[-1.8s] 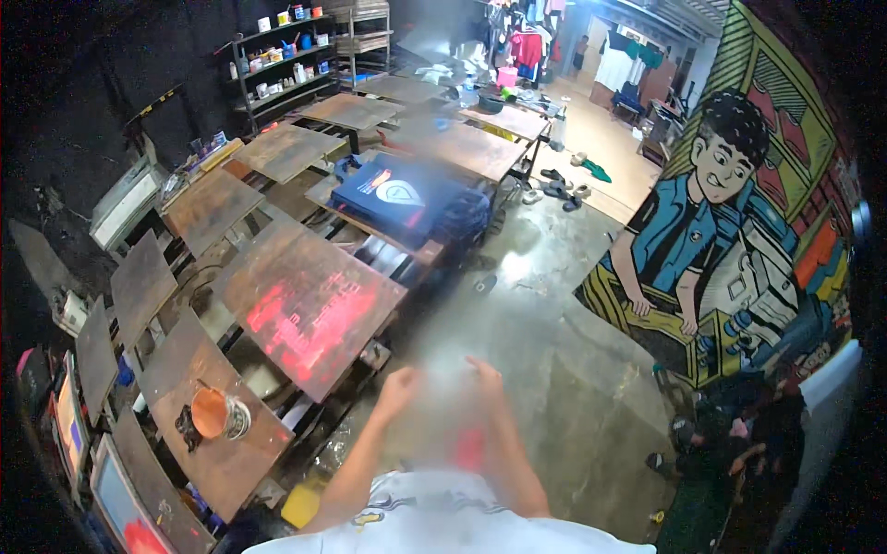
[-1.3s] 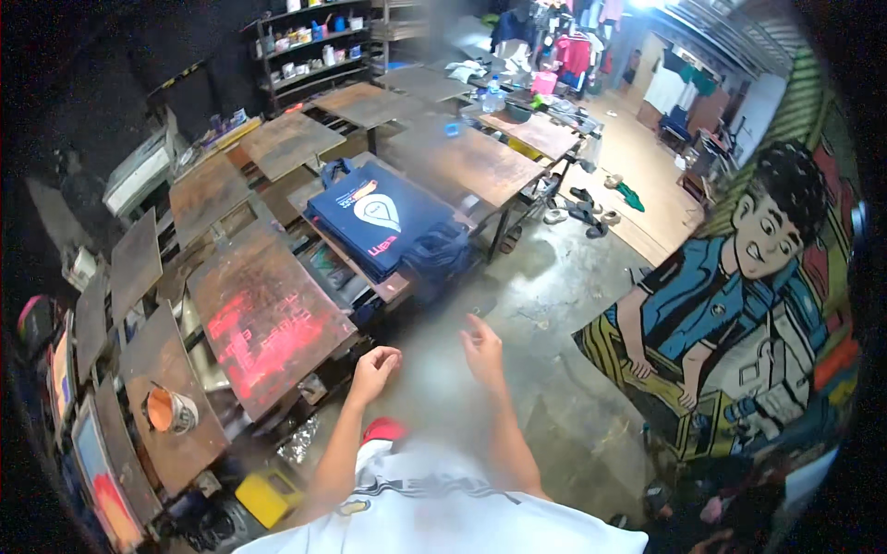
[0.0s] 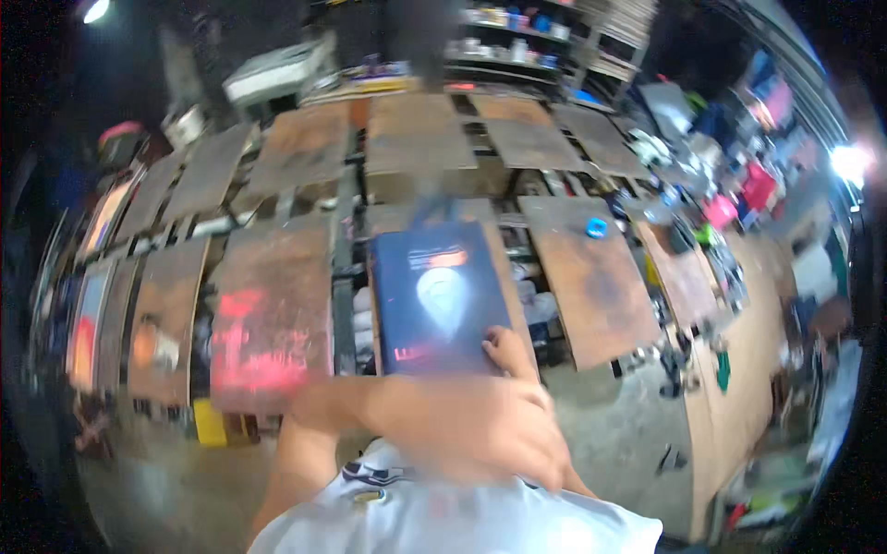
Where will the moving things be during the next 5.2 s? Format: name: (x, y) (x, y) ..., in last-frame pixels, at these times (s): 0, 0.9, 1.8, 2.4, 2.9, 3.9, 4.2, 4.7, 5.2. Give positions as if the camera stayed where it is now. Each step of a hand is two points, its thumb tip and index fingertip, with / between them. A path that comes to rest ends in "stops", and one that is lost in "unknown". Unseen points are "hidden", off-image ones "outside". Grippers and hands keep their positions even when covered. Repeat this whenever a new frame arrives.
navy printed tote bag: (441, 299) (435, 296) (437, 285) (422, 298) (415, 301) (455, 295) (445, 293) (458, 286) (457, 269)
left hand: (520, 490)/(550, 492) (467, 358)/(457, 337) (452, 315)/(441, 327) (434, 317)/(424, 332) (407, 310)/(407, 310) (479, 327)/(474, 314) (473, 321)/(467, 311) (488, 292)/(485, 288) (486, 284)/(482, 284)
right hand: (484, 343)/(490, 334) (493, 327)/(504, 314) (467, 338)/(473, 324) (468, 322)/(477, 309) (438, 344)/(440, 341) (508, 310)/(508, 298) (507, 308)/(508, 303) (520, 298)/(522, 290) (511, 291)/(512, 280)

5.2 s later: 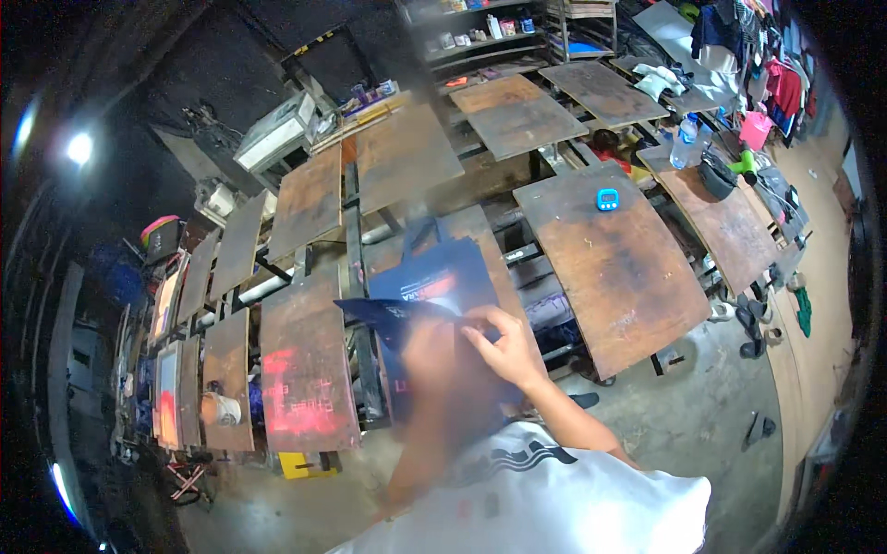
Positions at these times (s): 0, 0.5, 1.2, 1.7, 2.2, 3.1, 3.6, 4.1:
navy printed tote bag: (409, 319) (444, 317) (465, 325) (466, 330) (466, 335) (523, 310) (551, 335) (550, 330)
left hand: (446, 326)/(444, 326) (440, 322)/(438, 312) (380, 312)/(385, 312) (385, 325)/(388, 322) (377, 329)/(380, 324) (486, 352)/(472, 357) (469, 346)/(467, 338) (475, 342)/(470, 335)
right hand: (468, 331)/(470, 318) (481, 332)/(475, 315) (556, 281)/(549, 279) (553, 289)/(547, 286) (555, 289)/(550, 286) (496, 343)/(496, 329) (491, 346)/(494, 341) (498, 333)/(502, 335)

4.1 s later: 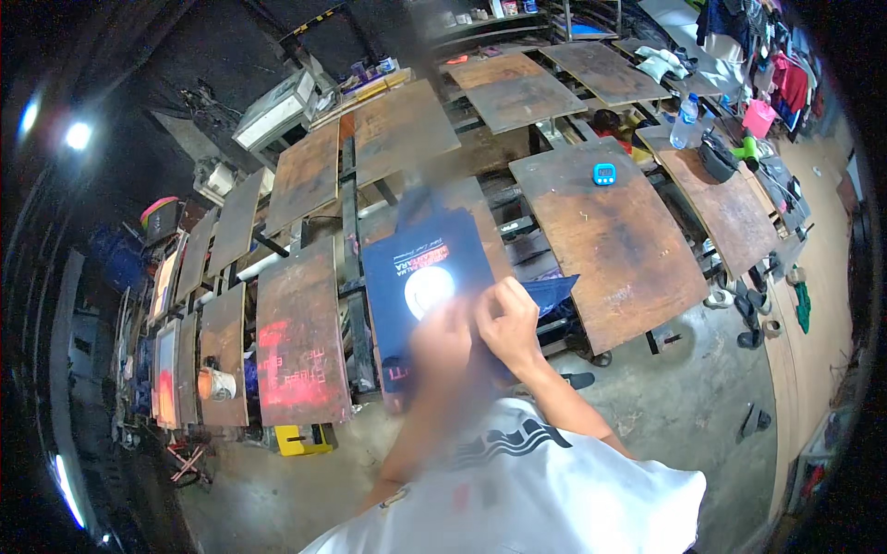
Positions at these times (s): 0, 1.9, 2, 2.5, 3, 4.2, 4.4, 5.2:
navy printed tote bag: (541, 296) (505, 273) (505, 273) (503, 274) (503, 271) (483, 312) (478, 313) (428, 308)
left hand: (463, 306)/(459, 299) (460, 314)/(457, 310) (464, 328)/(460, 323) (486, 338)/(477, 335) (498, 331)/(499, 324) (426, 355)/(426, 343) (399, 354)/(401, 346) (423, 377)/(413, 373)
right hand: (487, 298)/(491, 300) (479, 310)/(481, 301) (475, 325)/(484, 317) (492, 322)/(492, 313) (505, 311)/(505, 297) (569, 220)/(564, 215) (572, 222)/(566, 219) (467, 224)/(464, 210)

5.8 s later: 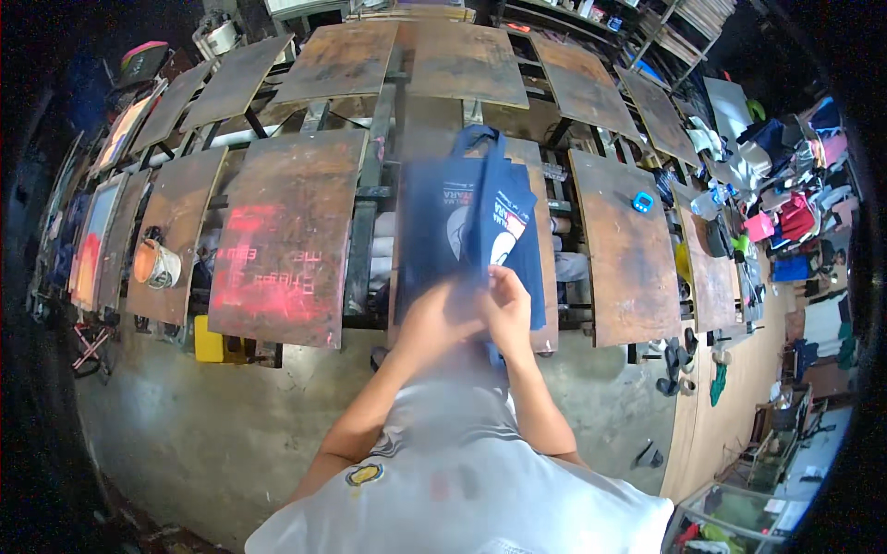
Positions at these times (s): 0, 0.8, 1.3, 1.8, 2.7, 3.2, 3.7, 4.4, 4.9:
navy printed tote bag: (464, 235) (492, 236) (491, 246) (472, 248) (469, 218) (525, 194) (468, 269) (475, 275) (471, 282)
left hand: (481, 316)/(456, 299) (475, 274)/(463, 267) (478, 272)/(467, 263) (464, 197)/(461, 188) (430, 106)/(427, 110) (446, 116)/(459, 83) (385, 308)/(373, 288) (391, 308)/(383, 297) (388, 328)/(385, 327)
right hand: (478, 294)/(485, 273) (484, 281)/(489, 274) (478, 281)/(487, 291) (453, 295)/(474, 303) (511, 290)/(515, 288) (638, 288)/(638, 282) (560, 319)/(562, 318) (549, 331)/(552, 330) (545, 331)/(555, 313)

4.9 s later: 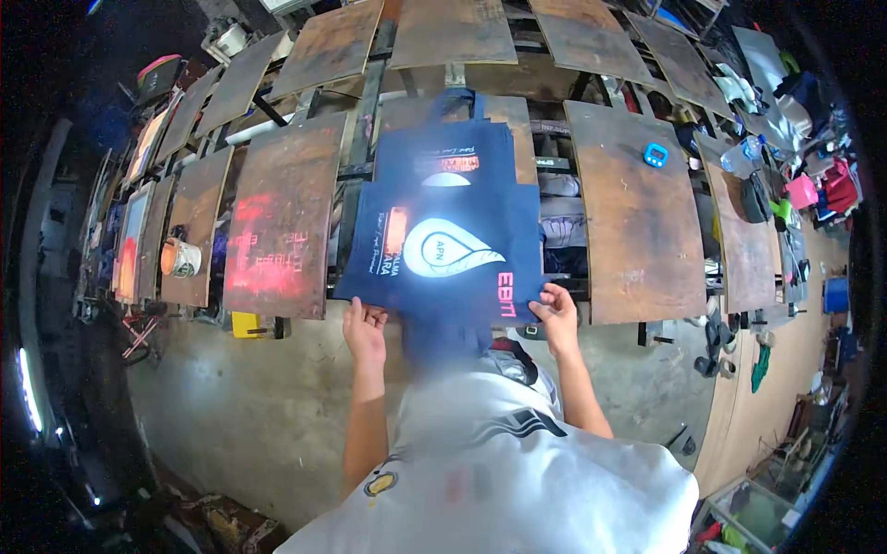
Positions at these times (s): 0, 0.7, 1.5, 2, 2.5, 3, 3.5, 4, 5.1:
navy printed tote bag: (443, 252) (374, 266) (337, 357) (242, 376) (206, 334) (209, 245) (262, 247) (279, 256) (274, 260)
left hand: (360, 300)/(359, 299) (340, 300)/(339, 281) (277, 383)/(282, 369) (283, 456)/(312, 446) (206, 387)/(204, 373) (174, 285)/(174, 268) (226, 286)/(228, 289) (240, 297)/(241, 299) (238, 300)/(240, 299)
right hand: (531, 305)/(546, 285) (500, 346)/(498, 339) (368, 311)/(362, 314) (234, 374)/(234, 355) (206, 303)/(213, 282) (258, 235)/(271, 201) (321, 288)/(325, 285) (341, 298)/(349, 301) (329, 313)/(338, 316)

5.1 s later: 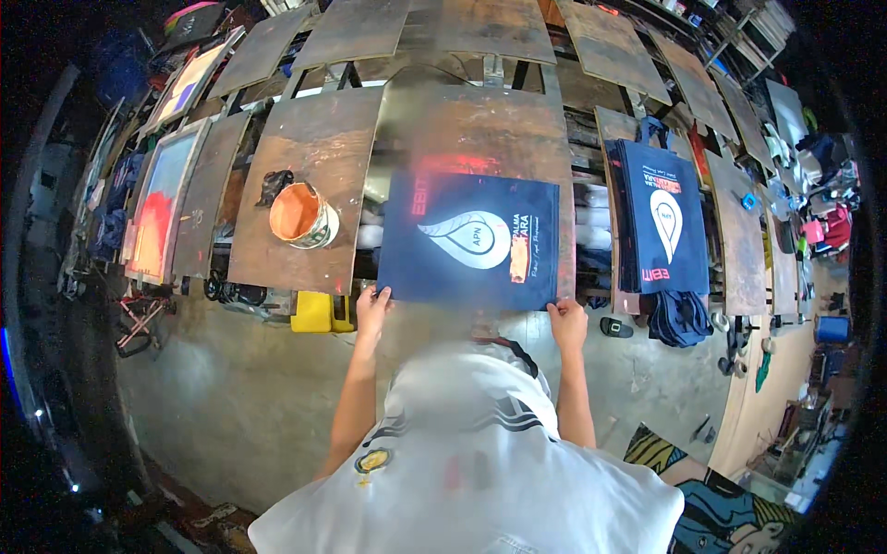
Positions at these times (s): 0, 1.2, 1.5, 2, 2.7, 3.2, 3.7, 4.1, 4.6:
left hand: (388, 289)/(386, 288) (381, 287)/(379, 289) (368, 256)/(382, 255) (388, 273)/(373, 274) (415, 259)/(397, 240) (397, 260)/(387, 253) (390, 254)/(392, 265) (394, 258)/(406, 266) (405, 260)/(414, 263)
right hand: (550, 306)/(558, 310) (543, 305)/(552, 308) (542, 306)/(550, 308) (542, 306)/(552, 310) (517, 265)/(537, 239) (511, 264)/(533, 235) (513, 267)/(533, 235) (510, 260)/(533, 231) unknown

